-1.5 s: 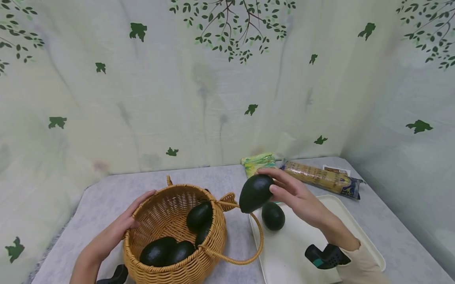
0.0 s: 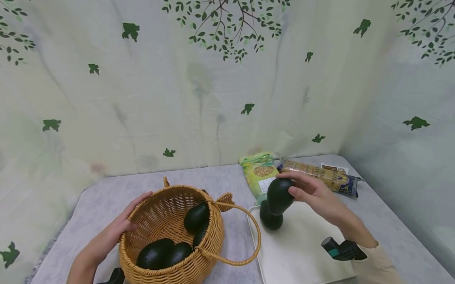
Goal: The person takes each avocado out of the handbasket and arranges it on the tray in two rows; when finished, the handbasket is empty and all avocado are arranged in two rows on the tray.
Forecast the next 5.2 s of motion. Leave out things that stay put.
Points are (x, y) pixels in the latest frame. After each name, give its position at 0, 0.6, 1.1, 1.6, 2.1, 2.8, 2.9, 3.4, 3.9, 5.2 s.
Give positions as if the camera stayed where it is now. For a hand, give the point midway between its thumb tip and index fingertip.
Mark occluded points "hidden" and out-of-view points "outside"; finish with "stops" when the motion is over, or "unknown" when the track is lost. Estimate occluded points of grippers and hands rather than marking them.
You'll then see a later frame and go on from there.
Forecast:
dark green avocado: (280, 196) (292, 195) (294, 202) (295, 206) (293, 210) (292, 209) (292, 208) (289, 209) (288, 209) (286, 215)
right hand: (278, 183) (285, 182) (284, 189) (282, 195) (282, 199) (281, 200) (280, 199) (280, 198) (280, 197) (242, 183)

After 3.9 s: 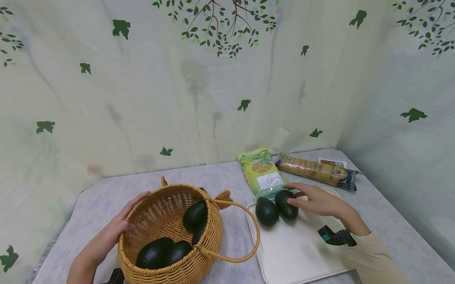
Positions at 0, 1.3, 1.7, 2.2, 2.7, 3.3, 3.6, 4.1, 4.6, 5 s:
dark green avocado: (196, 215) (196, 215) (196, 215) (196, 215) (196, 215) (196, 215) (196, 215) (196, 215) (189, 231) (182, 235)
right hand: (278, 193) (240, 180) (214, 182) (178, 190) (155, 202) (148, 212) (150, 213) (152, 216) (150, 217) (146, 223)

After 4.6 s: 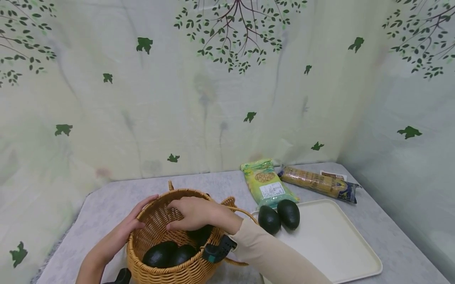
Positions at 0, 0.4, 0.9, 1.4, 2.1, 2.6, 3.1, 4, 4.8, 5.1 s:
dark green avocado: (198, 232) (190, 235) (185, 233) (181, 231) (184, 229) (179, 226) (174, 228) (175, 239) (173, 229) (179, 225)
right hand: (160, 217) (156, 223) (157, 231) (164, 233) (168, 234) (161, 225) (156, 220) (157, 232) (160, 221) (167, 214)

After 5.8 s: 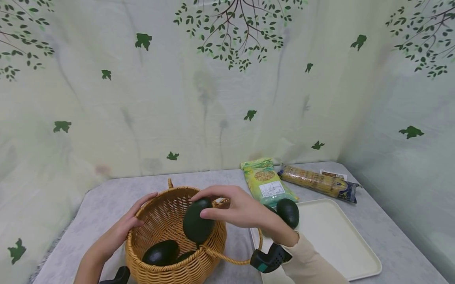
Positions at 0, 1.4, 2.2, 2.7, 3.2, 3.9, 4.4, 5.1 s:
dark green avocado: (199, 220) (239, 219) (269, 202) (281, 198) (295, 196) (307, 198) (310, 205) (311, 210)
right hand: (191, 206) (235, 205) (265, 191) (276, 185) (287, 184) (300, 184) (300, 192) (294, 199)

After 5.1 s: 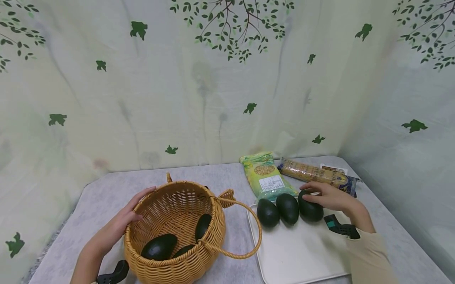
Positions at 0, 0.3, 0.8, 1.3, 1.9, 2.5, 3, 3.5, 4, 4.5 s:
right hand: (294, 194) (296, 194) (294, 195) (294, 192) (294, 197) (295, 192) (280, 177) (246, 168) (215, 170) (189, 184)

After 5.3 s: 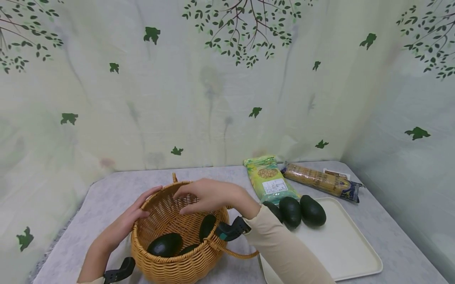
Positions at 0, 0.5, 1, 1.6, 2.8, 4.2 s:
right hand: (171, 207) (163, 215) (155, 226) (160, 233) (160, 240) (160, 230)

